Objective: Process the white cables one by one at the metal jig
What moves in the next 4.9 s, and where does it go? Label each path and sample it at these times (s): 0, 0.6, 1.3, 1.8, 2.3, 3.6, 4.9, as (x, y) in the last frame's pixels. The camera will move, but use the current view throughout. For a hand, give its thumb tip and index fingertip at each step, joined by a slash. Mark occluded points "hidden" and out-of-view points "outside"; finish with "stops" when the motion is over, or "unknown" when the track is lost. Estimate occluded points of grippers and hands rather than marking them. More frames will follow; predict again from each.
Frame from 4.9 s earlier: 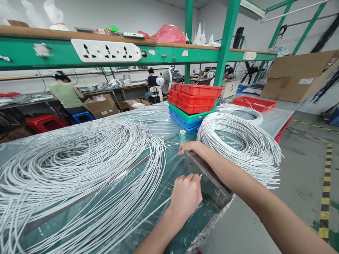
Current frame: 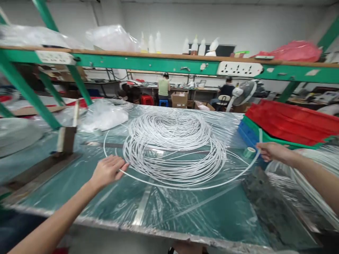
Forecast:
white cable: hidden hidden outside (73, 203) (208, 188) (211, 181) (216, 182)
left hand: (130, 163)/(123, 170) (151, 164)/(157, 158) (94, 194)/(94, 177) (139, 195)/(135, 197) (263, 193)/(258, 190) (272, 191)/(267, 199) (267, 193)/(263, 200)

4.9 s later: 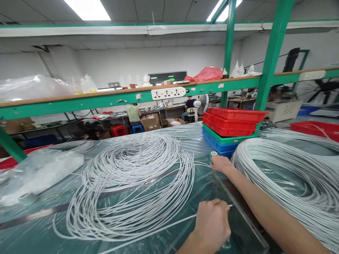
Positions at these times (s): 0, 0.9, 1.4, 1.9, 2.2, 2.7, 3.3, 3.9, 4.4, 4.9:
white cable: (159, 230) (172, 219) (173, 219) (173, 219) (174, 218) (174, 218) (179, 232) outside hidden outside
left hand: (226, 209)/(226, 218) (224, 199)/(226, 211) (223, 199)/(226, 211) (224, 199)/(226, 211) (224, 200)/(226, 211) (224, 199)/(225, 212) (224, 199)/(226, 212) (224, 206)/(227, 218) outside outside
right hand: (211, 163)/(212, 162) (213, 162)/(213, 159) (212, 162)/(213, 159) (212, 162)/(213, 159) (212, 162)/(213, 160) (212, 162)/(213, 160) (212, 162)/(213, 160) (209, 156)/(210, 158) unknown

